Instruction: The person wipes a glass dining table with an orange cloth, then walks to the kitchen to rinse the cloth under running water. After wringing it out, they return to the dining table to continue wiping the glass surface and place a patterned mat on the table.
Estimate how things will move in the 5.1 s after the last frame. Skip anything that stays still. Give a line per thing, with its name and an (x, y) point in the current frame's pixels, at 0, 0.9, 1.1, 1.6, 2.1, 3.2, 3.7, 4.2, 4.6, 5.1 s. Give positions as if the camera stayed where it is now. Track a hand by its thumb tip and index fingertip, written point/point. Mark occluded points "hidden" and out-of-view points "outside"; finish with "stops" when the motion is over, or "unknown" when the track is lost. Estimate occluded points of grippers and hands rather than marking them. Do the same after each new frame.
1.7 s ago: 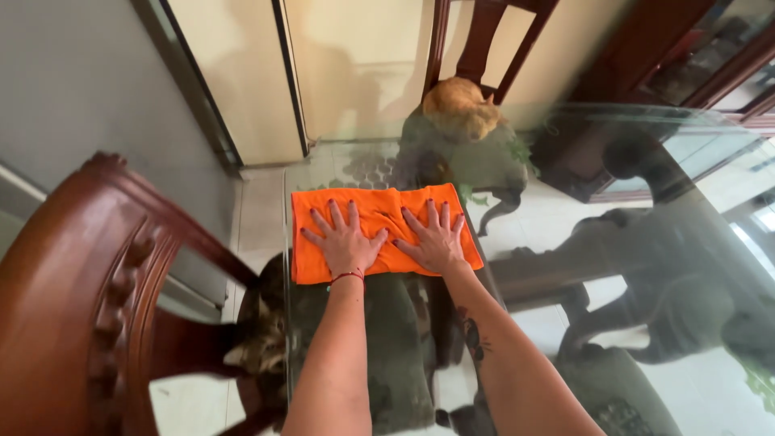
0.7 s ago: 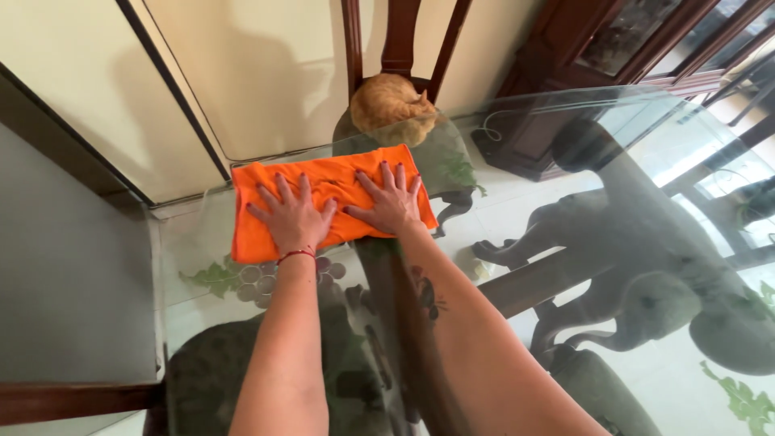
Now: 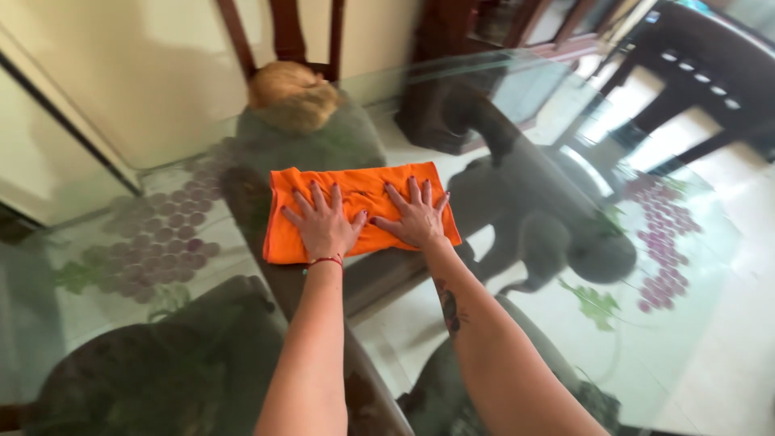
orange cloth: (361, 212) (510, 373) (505, 413) outside outside (648, 369) (653, 356) (664, 318) (648, 296) (633, 249)
left hand: (364, 214)/(333, 182) (508, 382)/(491, 324) (517, 433)/(491, 361) outside outside outside/(657, 339) (693, 415)/(639, 333) (718, 357)/(642, 299) (699, 315)/(629, 275) (696, 253)/(640, 245)
right hand: (374, 221)/(389, 185) (518, 396)/(558, 355) outside/(561, 394) outside outside/(591, 429) (653, 377)/(648, 327) (689, 385)/(661, 326) (684, 320)/(653, 276) (659, 282)/(629, 250) (618, 235)/(599, 215)

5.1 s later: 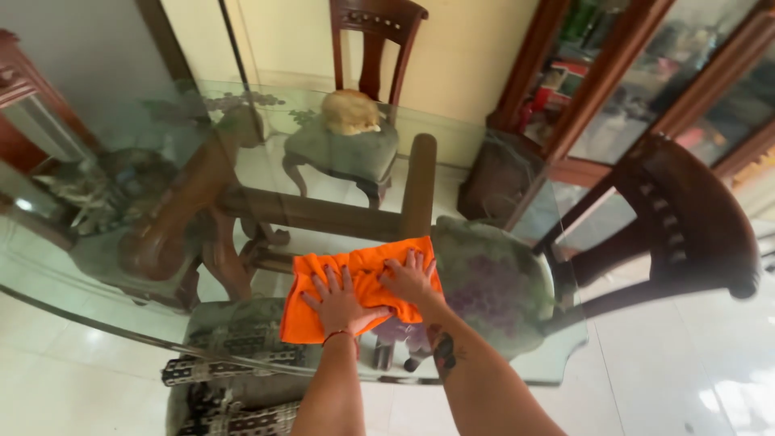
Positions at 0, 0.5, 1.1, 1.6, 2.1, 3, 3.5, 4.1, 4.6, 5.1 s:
orange cloth: (363, 287) (369, 264) (360, 233) (337, 206) (323, 169) (437, 147) (498, 176) (502, 235) (507, 297) (479, 348)
left hand: (392, 315)/(342, 266) (397, 282)/(346, 250) (391, 241)/(339, 222) (371, 208)/(321, 196) (353, 173)/(310, 157) (459, 160)/(430, 134) (517, 198)/(501, 164) (529, 263)/(509, 223) (534, 336)/(510, 283) (499, 395)/(475, 331)
right hand: (380, 281)/(387, 262) (381, 259)/(383, 233) (366, 235)/(360, 208) (345, 210)/(332, 188) (332, 173)/(324, 155) (446, 151)/(450, 133) (505, 184)/(517, 164) (512, 246)/(523, 221) (511, 306)/(522, 275) (480, 358)/(495, 320)

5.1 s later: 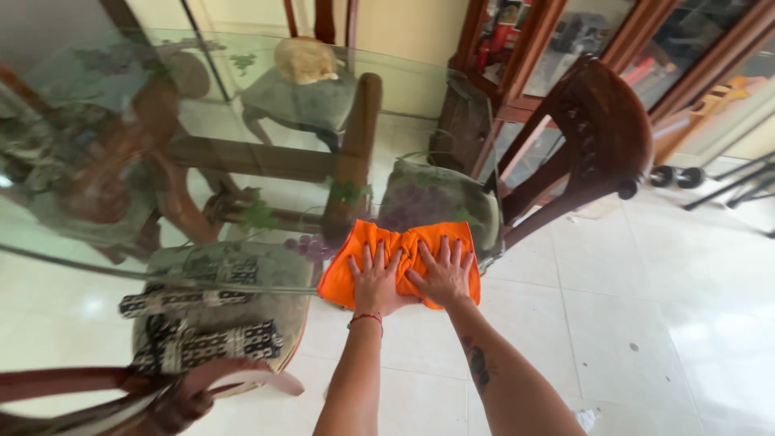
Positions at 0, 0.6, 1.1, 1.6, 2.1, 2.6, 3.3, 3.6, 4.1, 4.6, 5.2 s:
orange cloth: (403, 263) (315, 268) (349, 269) (438, 257) (458, 238) (426, 250) (444, 241) (452, 152) (422, 248) (418, 235) (408, 173)
left hand: (418, 301)/(398, 247) (301, 280)/(300, 246) (347, 298)/(337, 247) (447, 268)/(442, 241) (500, 282)/(474, 223) (401, 257)/(365, 241) (431, 206)/(425, 187) (438, 147)/(444, 123) (432, 244)/(424, 222) (423, 254)/(406, 226) (412, 185)/(398, 164)
right hand: (405, 272)/(422, 239) (330, 308)/(324, 249) (361, 313)/(361, 257) (467, 280)/(463, 243) (496, 267)/(492, 220) (441, 241)/(446, 217) (460, 216)/(455, 198) (480, 152)/(489, 129) (458, 244)/(450, 219) (412, 249)/(416, 226) (404, 186)/(405, 168)

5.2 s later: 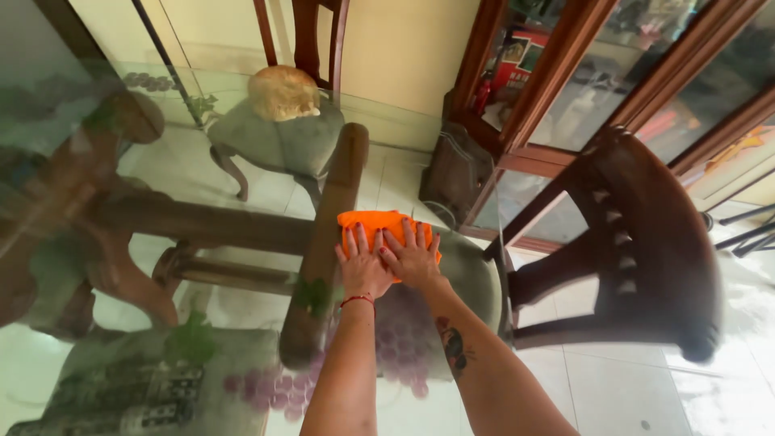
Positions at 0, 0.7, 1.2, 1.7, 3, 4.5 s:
orange cloth: (387, 240) (390, 156) (426, 131) (464, 172) (333, 291) (225, 173)
left hand: (391, 256)/(376, 229) (396, 178)/(381, 156) (429, 149)/(417, 131) (466, 193)/(457, 170) (346, 312)/(324, 284) (237, 195)/(216, 177)
right hand: (383, 256)/(385, 232) (389, 177)/(387, 160) (422, 146)/(421, 134) (457, 192)/(460, 176) (334, 310)/(333, 278) (225, 196)/(225, 174)

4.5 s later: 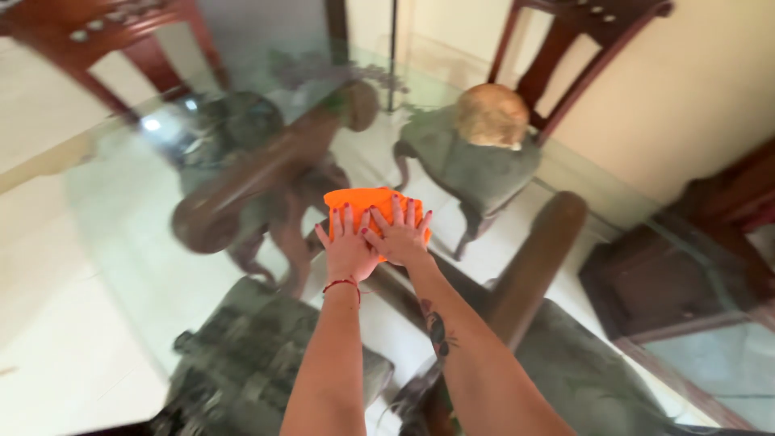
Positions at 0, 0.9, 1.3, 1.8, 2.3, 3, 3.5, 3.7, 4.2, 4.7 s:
orange cloth: (375, 216) (388, 377) outside outside outside hidden hidden hidden hidden hidden
left hand: (376, 238)/(365, 211) (390, 404)/(377, 352) outside outside outside unknown
right hand: (366, 235)/(375, 209) (373, 396)/(390, 353) outside outside outside unknown

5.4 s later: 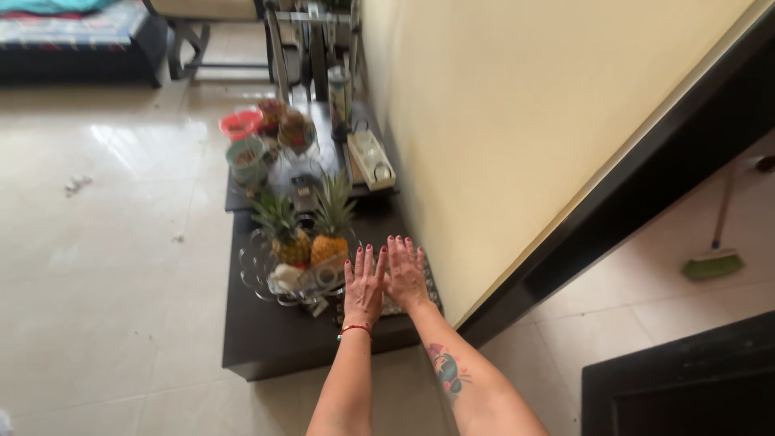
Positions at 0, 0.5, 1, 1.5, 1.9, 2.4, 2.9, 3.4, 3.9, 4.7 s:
folded black-and-beige patterned mat: (390, 285) (390, 285) (390, 285) (390, 285) (390, 285) (390, 285) (390, 285) (399, 279) (404, 273) (402, 205)
small clear spray bottle: hidden (380, 260) (380, 260) (380, 260) (383, 262) (386, 264) (364, 272) (360, 278) (387, 262) (427, 218)
small yellow tubes in clear wrap: hidden (396, 264) (396, 264) (396, 264) (396, 268) (398, 267) (400, 274) (404, 281) (409, 270) hidden
left hand: (378, 283)/(381, 248) (379, 293)/(381, 273) (395, 290)/(380, 273) (385, 273)/(384, 254) (381, 269)/(378, 264) (385, 273)/(377, 261) (373, 275)/(355, 272) (369, 281)/(356, 273) (391, 265)/(383, 251) (424, 226)/(422, 216)
right hand: (381, 270)/(389, 238) (397, 285)/(406, 259) (402, 278)/(413, 256) (393, 269)/(406, 244) (387, 273)/(396, 254) (386, 275)/(391, 257) (397, 278)/(400, 262) (402, 288)/(403, 274) (403, 278)/(402, 261) (420, 222)/(409, 225)

